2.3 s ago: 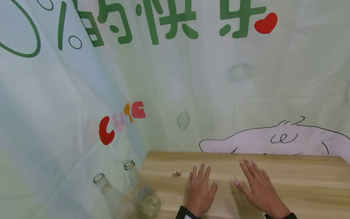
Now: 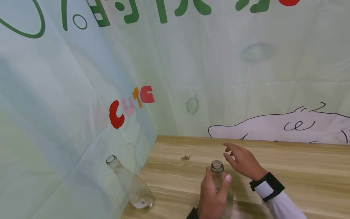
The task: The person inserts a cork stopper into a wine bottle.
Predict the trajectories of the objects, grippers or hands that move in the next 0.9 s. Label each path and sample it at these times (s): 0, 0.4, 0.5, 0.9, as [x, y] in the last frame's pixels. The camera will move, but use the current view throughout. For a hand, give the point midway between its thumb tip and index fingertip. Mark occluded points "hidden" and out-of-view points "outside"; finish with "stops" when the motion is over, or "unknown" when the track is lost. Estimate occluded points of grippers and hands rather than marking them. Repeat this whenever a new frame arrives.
clear glass bottle: [221, 190] [234, 200] [233, 201] [230, 204]
left hand: [219, 172] [234, 187] [234, 187] [183, 165]
right hand: [216, 148] [210, 143] [207, 143] [197, 150]

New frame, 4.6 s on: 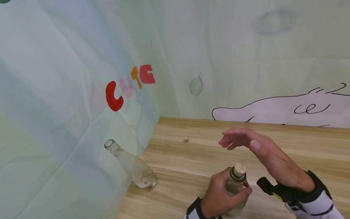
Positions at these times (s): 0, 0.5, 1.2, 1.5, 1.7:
right hand: [230, 135] [231, 165] [228, 172] stops

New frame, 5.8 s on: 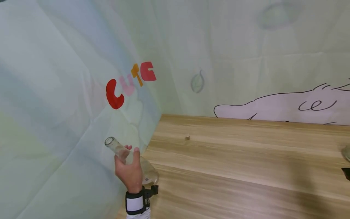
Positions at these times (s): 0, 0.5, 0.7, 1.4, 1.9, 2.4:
clear glass bottle: [136, 164] [146, 159] [168, 159] [225, 178] [228, 180] [229, 178]
left hand: [126, 146] [143, 145] [168, 147] [231, 172] [233, 174] [232, 169]

